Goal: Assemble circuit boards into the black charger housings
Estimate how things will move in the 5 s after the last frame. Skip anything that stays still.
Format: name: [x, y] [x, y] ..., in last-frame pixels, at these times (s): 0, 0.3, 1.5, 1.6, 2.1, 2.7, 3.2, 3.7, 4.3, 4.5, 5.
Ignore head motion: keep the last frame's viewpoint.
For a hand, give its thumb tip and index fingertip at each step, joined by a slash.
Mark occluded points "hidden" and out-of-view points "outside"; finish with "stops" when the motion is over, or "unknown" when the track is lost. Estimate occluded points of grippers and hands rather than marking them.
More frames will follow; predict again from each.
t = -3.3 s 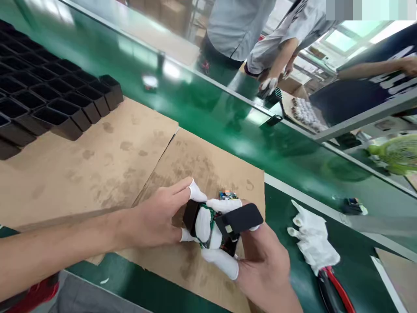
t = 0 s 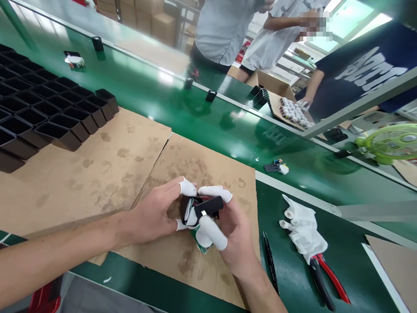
black charger housing: [188, 210] [189, 204] [178, 186] [182, 195] [186, 220] [186, 221] [182, 221] [191, 229] [187, 228] stops
green circuit board with wired black end cap: [194, 213] [194, 206] [188, 186] [189, 196] [194, 223] [196, 231] [202, 230] [218, 250] [205, 241] [203, 240] [201, 238]
left hand: [189, 218]/[196, 201] [190, 212]/[196, 188] [189, 200]/[184, 173] [193, 211]/[188, 180] [191, 235]/[200, 208] [189, 241]/[199, 201] [194, 242]/[197, 212] [200, 253]/[207, 218] [198, 255]/[203, 219] [197, 254]/[202, 218] [197, 257]/[202, 216]
right hand: [191, 216]/[197, 195] [207, 208]/[214, 190] unknown

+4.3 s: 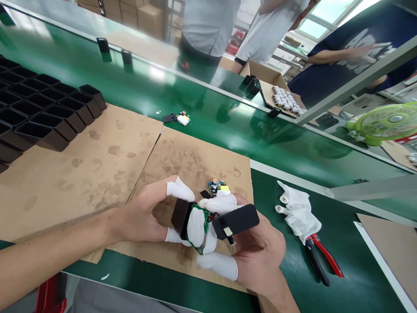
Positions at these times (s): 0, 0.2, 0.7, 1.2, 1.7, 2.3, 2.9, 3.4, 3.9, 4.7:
right hand: [188, 264]/[207, 207] [187, 261]/[205, 211] [184, 259]/[203, 208] [185, 258]/[203, 202] [185, 257]/[204, 199] [186, 255]/[201, 204] [185, 253]/[199, 211] [188, 254]/[207, 204] [193, 257]/[208, 218] [189, 251]/[204, 206]

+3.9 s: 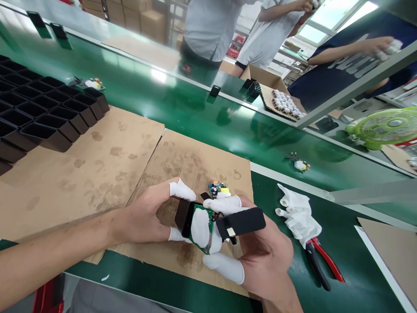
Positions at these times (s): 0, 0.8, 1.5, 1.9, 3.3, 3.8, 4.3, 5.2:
black charger housing: [184, 218] [183, 217] [186, 219] [188, 212] [186, 202] [183, 250] hidden outside
green circuit board with wired black end cap: [203, 228] [195, 224] [195, 223] [193, 212] [190, 201] [198, 247] hidden [165, 298]
left hand: [197, 244]/[198, 206] [193, 238]/[196, 204] [193, 248]/[195, 206] [196, 244]/[196, 198] [184, 211]/[192, 193] [191, 257]/[177, 218] unknown
right hand: [193, 259]/[209, 219] [189, 252]/[205, 207] [179, 240]/[189, 213] [179, 232]/[189, 196] [174, 211]/[189, 188] [174, 288]/outside outside outside/[188, 278]

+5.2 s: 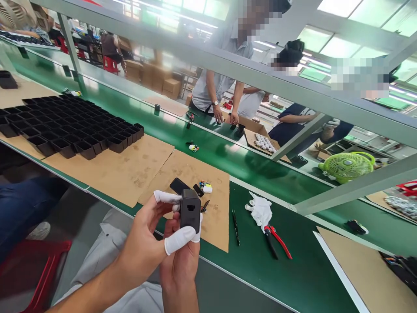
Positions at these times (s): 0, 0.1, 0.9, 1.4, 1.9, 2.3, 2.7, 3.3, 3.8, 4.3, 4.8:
black charger housing: [190, 211] [192, 212] [180, 205] [175, 196] [170, 201] [172, 204] [170, 204] [163, 209] [167, 206] [167, 198] [165, 194]
green circuit board with wired black end cap: [178, 186] [178, 187] [181, 189] [175, 181] [167, 183] [166, 183] [159, 182] [150, 186] [157, 186] [168, 181] [166, 192]
black tweezers: [236, 228] [236, 228] [236, 228] [236, 234] [200, 221] [198, 223] [195, 224] [187, 226] [188, 230] [237, 224] [232, 225]
left hand: [196, 230]/[178, 205] [198, 232]/[178, 206] [189, 212]/[176, 201] [181, 202]/[171, 194] [174, 209]/[163, 194] [175, 215]/[164, 196] [173, 215]/[161, 194] [163, 218]/[152, 196] [165, 214]/[160, 195] [170, 204]/[161, 192] [161, 200]/[162, 189]
right hand: [195, 214]/[184, 206] [196, 214]/[183, 206] [207, 209]/[203, 212] [234, 220]/[235, 226] [190, 211]/[183, 203] [190, 210]/[182, 212] [189, 209]/[183, 206] [177, 211]/[172, 224] [178, 215]/[170, 211] [233, 216]/[235, 218] [159, 202]/[165, 190]

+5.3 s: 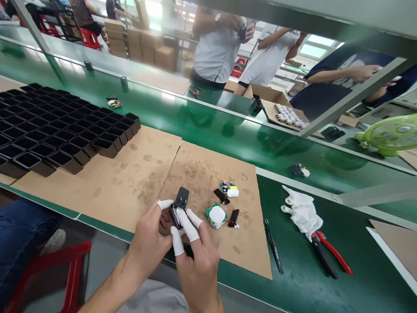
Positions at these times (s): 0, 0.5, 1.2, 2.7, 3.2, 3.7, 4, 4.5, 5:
black charger housing: [178, 217] [180, 217] [180, 218] [188, 213] [181, 214] [182, 214] [182, 216] stops
left hand: [169, 225]/[176, 208] [178, 227]/[181, 207] [172, 228]/[177, 216] [173, 224]/[166, 200] [168, 214]/[172, 203] [165, 213]/[170, 198] [170, 221]/[179, 205] [172, 210]/[177, 207] [171, 210]/[177, 207]
right hand: [181, 228]/[178, 209] [193, 217]/[192, 189] [186, 221]/[180, 209] [192, 227]/[185, 209] [187, 223]/[181, 208] [185, 226]/[185, 207] [185, 231]/[181, 211] [176, 225]/[185, 220] [180, 233]/[177, 212]

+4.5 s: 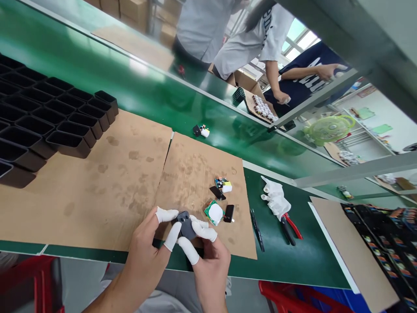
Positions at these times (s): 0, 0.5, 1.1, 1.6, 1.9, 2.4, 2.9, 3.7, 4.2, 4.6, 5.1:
black charger housing: [186, 226] [192, 234] [199, 242] [242, 255] [267, 259] [204, 245] [232, 249] [239, 184] [240, 183] [230, 131] [229, 129]
left hand: [175, 222]/[180, 216] [173, 221]/[178, 215] [160, 218]/[164, 207] [158, 221]/[162, 208] [159, 223]/[160, 210] [157, 223]/[161, 210] [163, 219]/[164, 209] [217, 184]/[208, 169] [213, 191]/[205, 170] [207, 173]/[197, 155] [199, 172]/[200, 169]
right hand: [181, 236]/[188, 228] [184, 243]/[184, 226] [188, 231]/[184, 216] [219, 221]/[209, 208] [230, 225]/[217, 211] [186, 230]/[181, 215] [210, 216]/[203, 196] [220, 170]/[216, 158] [208, 178]/[213, 165] [220, 120]/[225, 119] [232, 187]/[228, 175]

